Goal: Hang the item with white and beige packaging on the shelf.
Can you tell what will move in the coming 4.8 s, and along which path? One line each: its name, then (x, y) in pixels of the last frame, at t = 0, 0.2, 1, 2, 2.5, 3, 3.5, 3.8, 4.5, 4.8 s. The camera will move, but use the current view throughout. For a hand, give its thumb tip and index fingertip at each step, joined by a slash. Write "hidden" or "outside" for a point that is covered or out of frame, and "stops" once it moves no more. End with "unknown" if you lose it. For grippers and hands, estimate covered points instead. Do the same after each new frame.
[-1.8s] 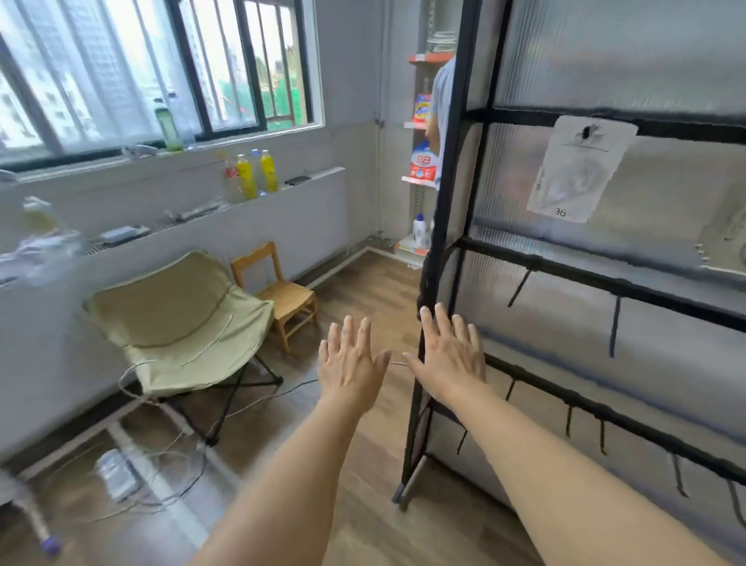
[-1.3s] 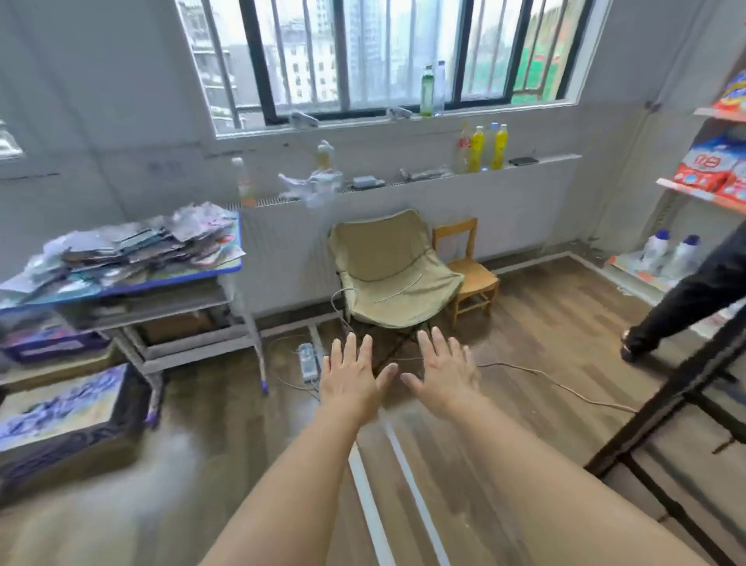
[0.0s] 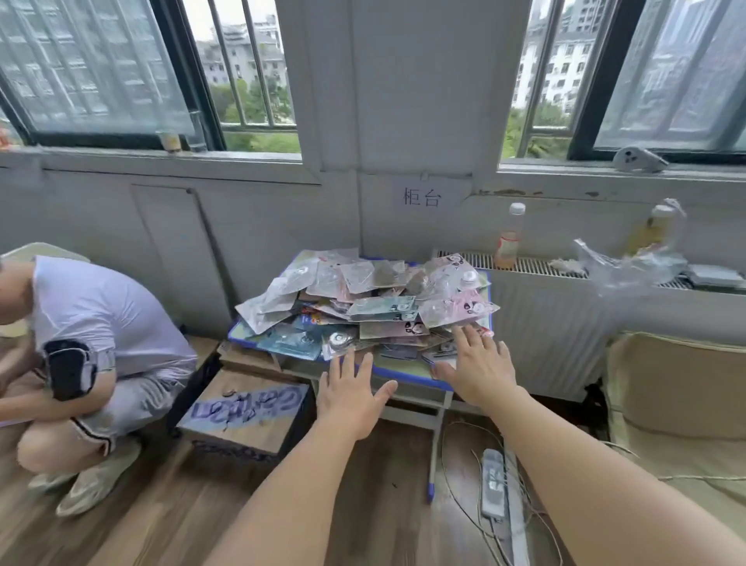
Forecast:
white correction tape pack: (359, 275) (359, 275) (359, 275) (359, 273) (351, 262) (353, 261) (363, 260) (384, 262) (467, 345) (550, 462)
beige correction tape pack: hidden hidden (429, 268) (428, 272) (433, 264) (433, 256) (441, 260) (458, 278) (548, 431) outside
left hand: (392, 377)/(367, 347) (370, 335)/(352, 312) (364, 279)/(359, 263) (364, 279)/(368, 260) (352, 266)/(357, 249) (351, 267)/(361, 248) (359, 264)/(372, 246) (380, 265)/(396, 247) (462, 356)/(493, 335) (536, 471)/(596, 468)
right hand: (435, 357)/(455, 321) (414, 318)/(431, 294) (405, 277)/(429, 262) (410, 284)/(427, 268) (418, 278)/(434, 257) (421, 270)/(434, 248) (427, 273)/(442, 251) (436, 282)/(463, 266) (518, 416)/(564, 410) outside

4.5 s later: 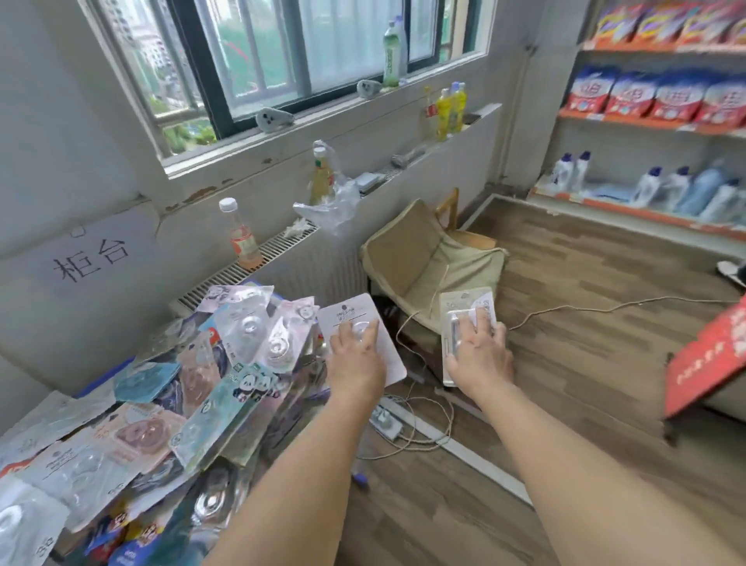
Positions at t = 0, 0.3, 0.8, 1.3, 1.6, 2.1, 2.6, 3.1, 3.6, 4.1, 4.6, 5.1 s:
white correction tape pack: (360, 342) (491, 350) (704, 384) outside outside outside outside outside outside outside outside outside
beige correction tape pack: (467, 335) (601, 372) outside outside outside outside outside outside outside outside outside outside
left hand: (372, 353)/(371, 314) (497, 363)/(508, 325) (700, 399)/outside outside outside outside outside outside outside outside outside outside
right hand: (450, 346)/(461, 313) (583, 378)/(599, 342) outside outside outside outside outside outside outside outside outside outside

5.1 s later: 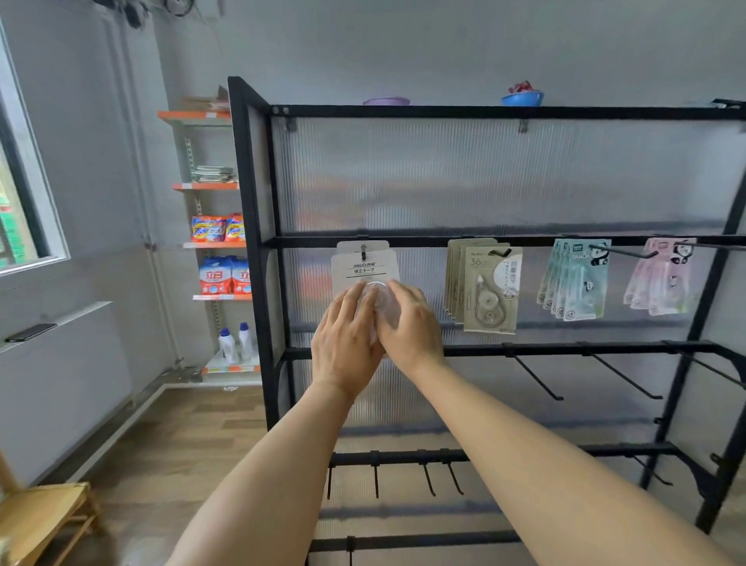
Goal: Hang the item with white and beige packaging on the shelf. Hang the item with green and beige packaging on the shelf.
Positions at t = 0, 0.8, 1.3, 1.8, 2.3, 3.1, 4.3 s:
white correction tape pack: (366, 295) (365, 277) (364, 277) (364, 277) hidden hidden hidden
left hand: (384, 337)/(369, 294) (378, 312)/(370, 269) (360, 351)/(344, 314) (287, 516)/(245, 479) outside unknown
right hand: (373, 304)/(390, 274) (368, 291)/(381, 264) (379, 339)/(388, 301) (318, 489)/(316, 431) outside unknown

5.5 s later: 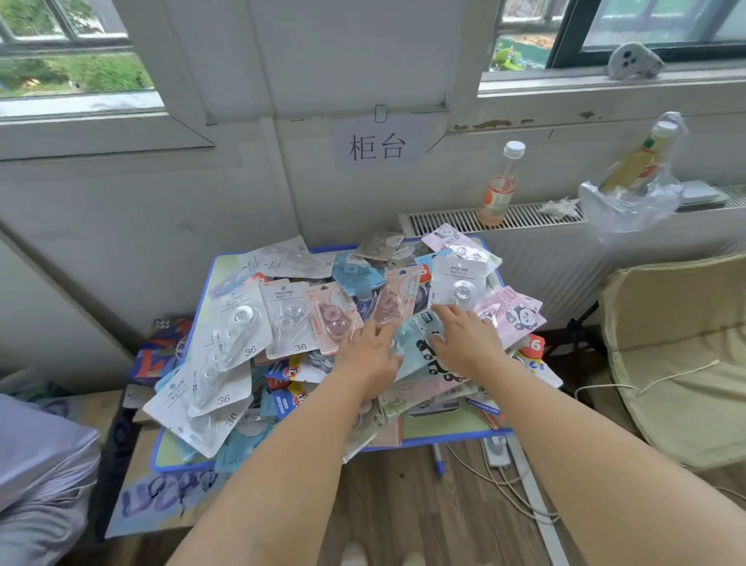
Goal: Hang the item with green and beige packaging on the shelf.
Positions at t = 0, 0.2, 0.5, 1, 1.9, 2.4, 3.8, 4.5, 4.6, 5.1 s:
green panda correction tape pack: (414, 342) (412, 333) (408, 306) (356, 268) (334, 225) (335, 226) (460, 309) outside outside hidden
beige correction tape pack: (382, 246) (382, 246) (382, 246) (382, 246) (374, 234) (377, 237) (547, 371) hidden hidden hidden
left hand: (398, 347)/(395, 314) (400, 336)/(390, 303) (407, 327)/(387, 286) (358, 288)/(350, 259) (342, 232)/(334, 214) (345, 233)/(333, 215) (459, 338)/(466, 297) outside unknown
right hand: (429, 328)/(432, 302) (429, 301)/(439, 284) (427, 297)/(427, 269) (401, 254)/(405, 242) (369, 239)/(388, 235) (361, 244)/(391, 233) (521, 377)/(575, 357) unknown

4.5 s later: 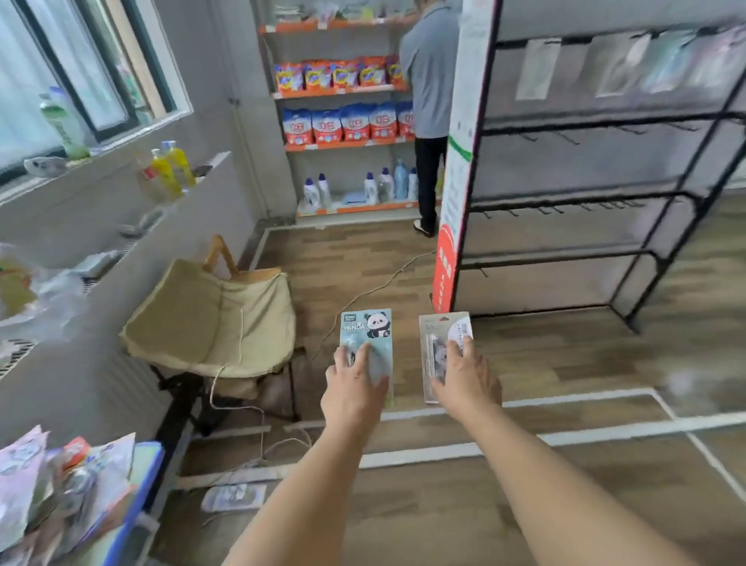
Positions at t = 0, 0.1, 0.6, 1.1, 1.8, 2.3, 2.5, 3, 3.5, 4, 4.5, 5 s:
green panda correction tape pack: (366, 355) (411, 338) (511, 271) (588, 230) (638, 168) (645, 132) (643, 123) (632, 97) (630, 88) (634, 89) (709, 64) (739, 50)
beige correction tape pack: (448, 356) (490, 350) (583, 295) (653, 256) (694, 184) (694, 141) (689, 122) (657, 70) (642, 67) (632, 68) stops
left hand: (384, 370)/(370, 340) (428, 357)/(412, 326) (520, 290)/(513, 266) (594, 248)/(587, 224) (642, 183)/(634, 164) (647, 147)/(640, 128) (646, 137)/(637, 118) (634, 112)/(625, 90) (633, 102)/(621, 81) (635, 115)/(628, 88) (700, 93)/(696, 65) (742, 72)/(733, 43)
right hand: (433, 370)/(449, 337) (474, 362)/(492, 332) (566, 300)/(588, 285) (640, 258)/(660, 244) (681, 185)/(699, 175) (683, 144)/(701, 128) (682, 128)/(697, 107) (660, 79)/(676, 49) (648, 74)/(661, 46) (645, 75)/(653, 51) (708, 73)/(720, 48) (741, 58)/outside

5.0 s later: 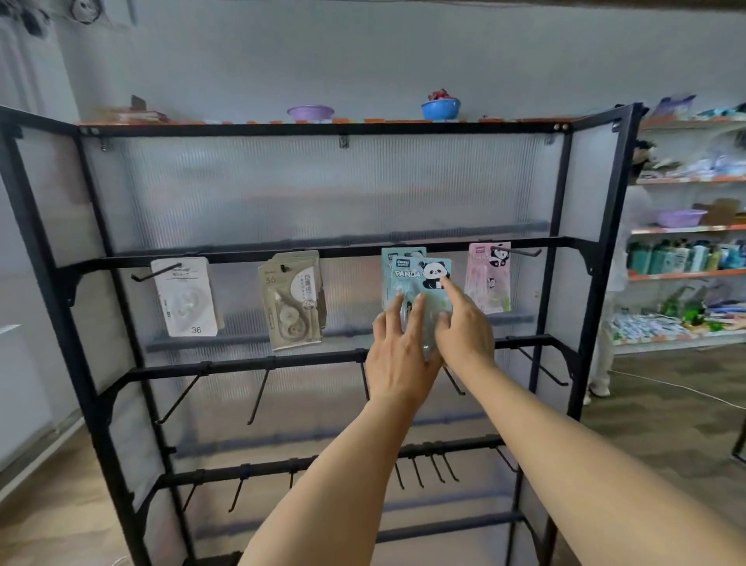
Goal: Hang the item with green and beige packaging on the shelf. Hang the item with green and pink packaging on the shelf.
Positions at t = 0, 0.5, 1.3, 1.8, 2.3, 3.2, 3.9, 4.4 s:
green panda correction tape pack: (420, 303) (423, 301) (403, 277) (409, 287) (409, 287) hidden hidden hidden
left hand: (442, 339)/(415, 288) (443, 336)/(420, 294) (418, 322)/(407, 285) (396, 390)/(379, 353) outside/(204, 549) unknown
right hand: (445, 309)/(447, 271) (447, 303)/(443, 273) (417, 293)/(423, 267) (406, 356)/(407, 322) (290, 524)/(281, 474) unknown

